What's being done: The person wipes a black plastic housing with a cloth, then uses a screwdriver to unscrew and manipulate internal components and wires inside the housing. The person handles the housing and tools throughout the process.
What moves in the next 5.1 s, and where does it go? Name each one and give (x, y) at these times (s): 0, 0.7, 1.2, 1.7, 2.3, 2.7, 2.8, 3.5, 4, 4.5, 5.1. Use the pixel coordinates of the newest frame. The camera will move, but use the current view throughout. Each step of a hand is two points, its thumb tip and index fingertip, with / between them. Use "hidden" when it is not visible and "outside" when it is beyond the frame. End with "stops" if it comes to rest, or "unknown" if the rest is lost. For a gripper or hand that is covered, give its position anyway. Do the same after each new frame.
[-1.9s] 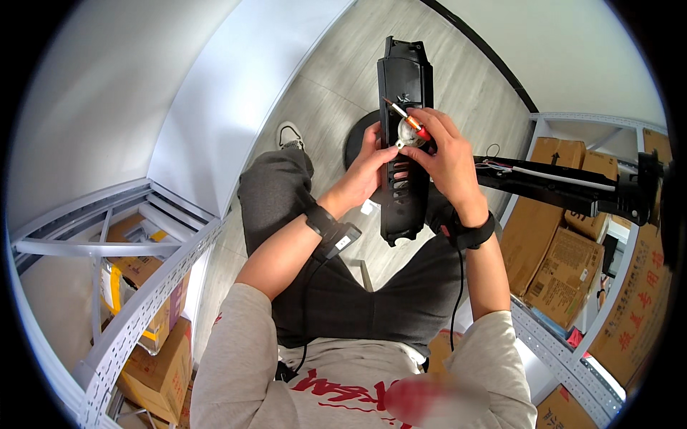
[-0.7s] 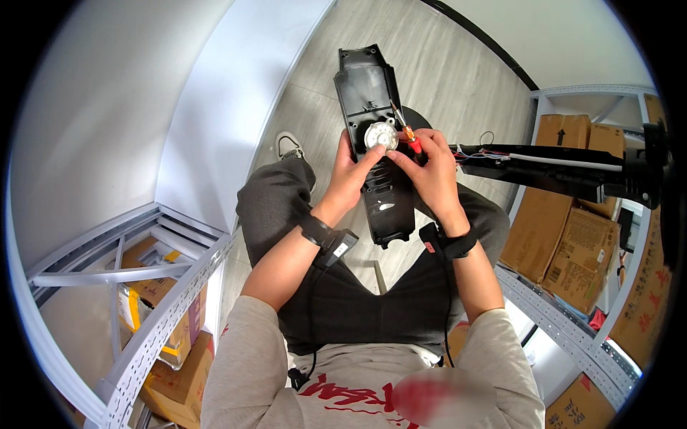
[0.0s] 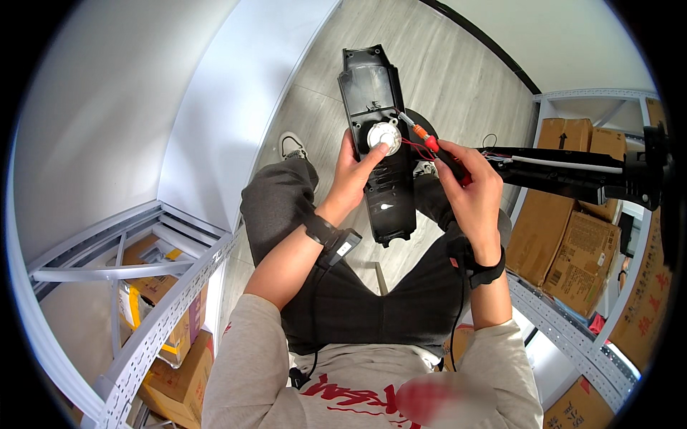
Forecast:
red and black screwdriver: (432, 144) (425, 138) (430, 140) (429, 136) (436, 166) (428, 168) (430, 168) (435, 166) (433, 162) (445, 149) (440, 147)
left hand: (386, 145)/(372, 124) (387, 147)/(375, 123) (387, 146)/(375, 124) (390, 148)/(378, 125) (386, 141)/(358, 106) (387, 146)/(388, 130) (388, 146)/(389, 131) (390, 150)/(394, 143) (392, 150)/(392, 132) stops
right hand: (441, 162)/(444, 144) (435, 156)/(438, 139) (442, 158)/(444, 143) (440, 153)/(442, 137) (449, 184)/(452, 165) (441, 188)/(445, 171) (441, 188)/(444, 171) (455, 176)/(457, 165) (451, 174)/(456, 167) (463, 162)/(468, 155) (450, 158)/(454, 149)

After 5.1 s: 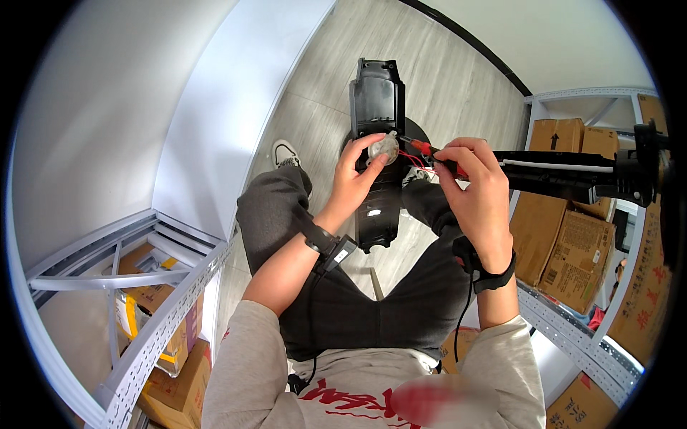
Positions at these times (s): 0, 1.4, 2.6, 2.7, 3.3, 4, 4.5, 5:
left hand: (385, 158)/(380, 137) (386, 159)/(382, 136) (384, 156)/(380, 134) (383, 156)/(379, 134) (384, 155)/(380, 134) (385, 158)/(381, 135) (386, 159)/(365, 119) (386, 158)/(349, 113)
right hand: (442, 163)/(446, 155) (444, 160)/(454, 149) (440, 157)/(453, 142) (438, 159)/(451, 143) (441, 155)/(460, 146) (447, 155)/(465, 153) (445, 160)/(466, 159) (447, 163)/(466, 160)

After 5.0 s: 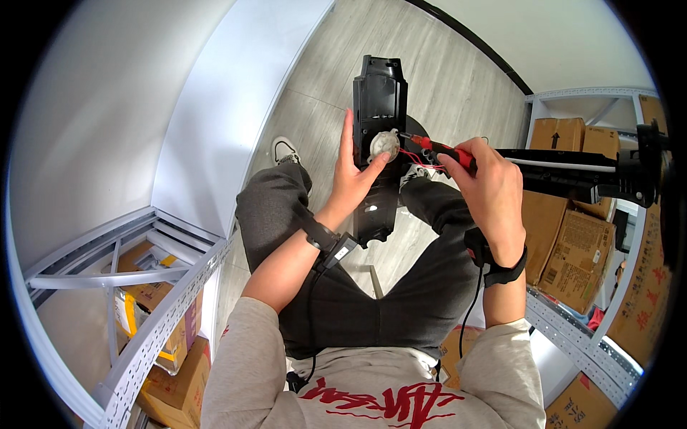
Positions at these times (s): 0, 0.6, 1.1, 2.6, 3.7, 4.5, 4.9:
red and black screwdriver: (432, 145) (432, 146) (440, 140) (423, 161) stops
left hand: (387, 155)/(349, 110) (386, 155)/(353, 112) (387, 152)/(355, 112) (380, 147)/(385, 140) (378, 145)/(384, 141) (373, 142)/(380, 140) (374, 140)/(383, 133)
right hand: (448, 160)/(468, 158) (446, 154)/(461, 152) (461, 139)/(473, 148) (447, 167)/(454, 166) (454, 167)/(456, 168) (452, 167)/(449, 164) (446, 174)/(448, 164)

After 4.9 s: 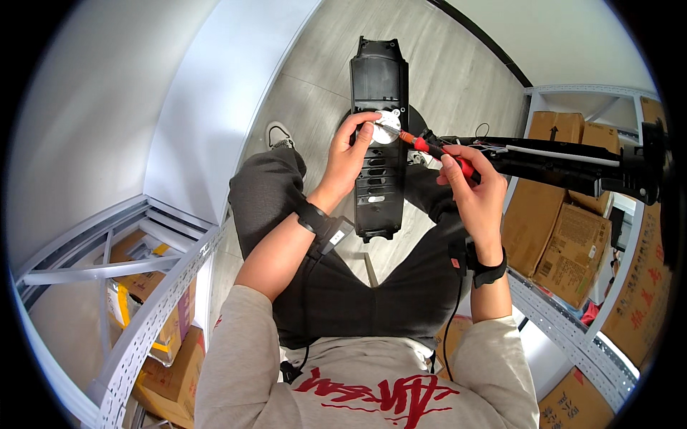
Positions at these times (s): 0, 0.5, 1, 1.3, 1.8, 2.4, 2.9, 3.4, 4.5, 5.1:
black plastic housing: (379, 140) (378, 136) (378, 135) (379, 136) (381, 133) (381, 133) (378, 120) (371, 116) stops
red and black screwdriver: (423, 145) (427, 149) (411, 160) (408, 160) (411, 155) (410, 149) (411, 126) (401, 122) stops
round white timer with red wires: (385, 127) (383, 123) (383, 120) (384, 121) (384, 121) (383, 120) (379, 104) (374, 100) stops
left hand: (370, 124)/(380, 117) (385, 140)/(380, 113) (381, 140)/(379, 112) (379, 140)/(379, 113) (378, 143)/(383, 113) (379, 138)/(381, 109) (378, 121)/(375, 92) (372, 117)/(368, 90) stops
right hand: (445, 161)/(447, 150) (450, 167)/(456, 154) (430, 174)/(437, 162) (424, 175)/(432, 162) (430, 168)/(435, 152) (423, 165)/(432, 150) (421, 133)/(436, 124) (416, 133)/(424, 116) (413, 133)/(425, 134) (410, 130)/(420, 130)

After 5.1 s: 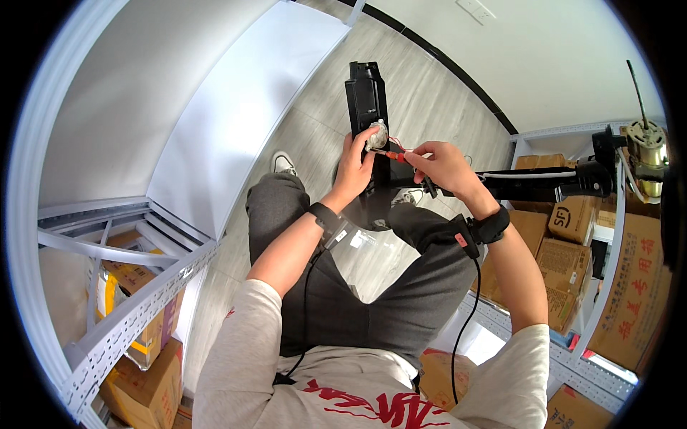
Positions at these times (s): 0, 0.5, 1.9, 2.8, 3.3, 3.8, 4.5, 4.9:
red and black screwdriver: (401, 158) (403, 160) (425, 147) (424, 152) (427, 162) (455, 192) (424, 184) (418, 180)
round white timer with red wires: (377, 135) (379, 139) (381, 137) (372, 135) (369, 133) (367, 130) stops
switch block with gray buttons: (428, 184) (428, 184) (428, 184) (428, 184) (428, 184) (428, 184) (428, 184) (437, 164)
left hand: (371, 153)/(375, 128) (373, 156)/(378, 131) (378, 152)/(350, 117) (369, 138)/(368, 132) (366, 136)/(361, 129) (363, 133)/(358, 125) (358, 132)/(350, 124) (359, 133)/(351, 125)
right hand: (408, 161)/(415, 162) (414, 161)/(416, 160) (429, 157)/(437, 150) (418, 158)/(418, 160) (420, 169)/(420, 169) (444, 190)/(444, 197) (426, 191)/(431, 175) (423, 190)/(427, 173)

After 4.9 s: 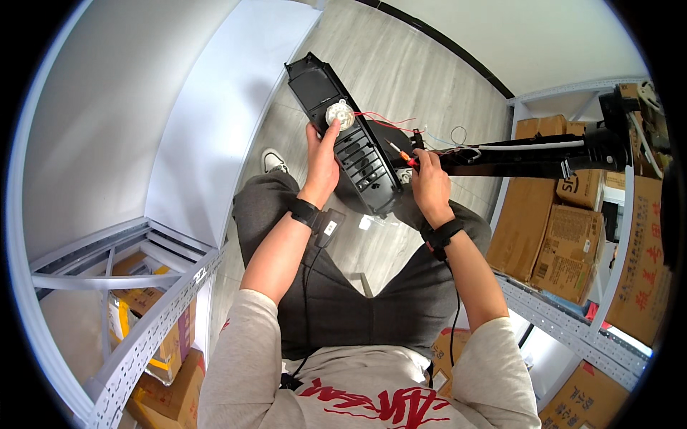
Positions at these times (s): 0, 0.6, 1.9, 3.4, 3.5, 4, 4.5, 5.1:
black plastic housing: (346, 136) (345, 135) (360, 140) (376, 150) (377, 150) (380, 152) stops
red and black screwdriver: (410, 161) (409, 159) (430, 153) (407, 161) (407, 161) (408, 163) (409, 169) (409, 162)
round white timer with red wires: (340, 116) (340, 115) (361, 118) (381, 131) (382, 131) stops
switch block with gray buttons: (419, 147) (418, 147) (391, 165) (385, 163) (386, 164) (389, 168) (391, 166) (388, 161)
left hand: (335, 121)/(327, 114) (335, 121)/(327, 112) (370, 143)/(352, 114) (383, 158)/(371, 122) (384, 159)/(372, 123) unknown
right hand: (417, 170)/(419, 152) (419, 167)/(418, 157) (405, 170)/(407, 148) (379, 191)/(405, 136) (378, 191)/(405, 136) (388, 190)/(404, 140) (391, 190)/(404, 138) (387, 190)/(403, 145)

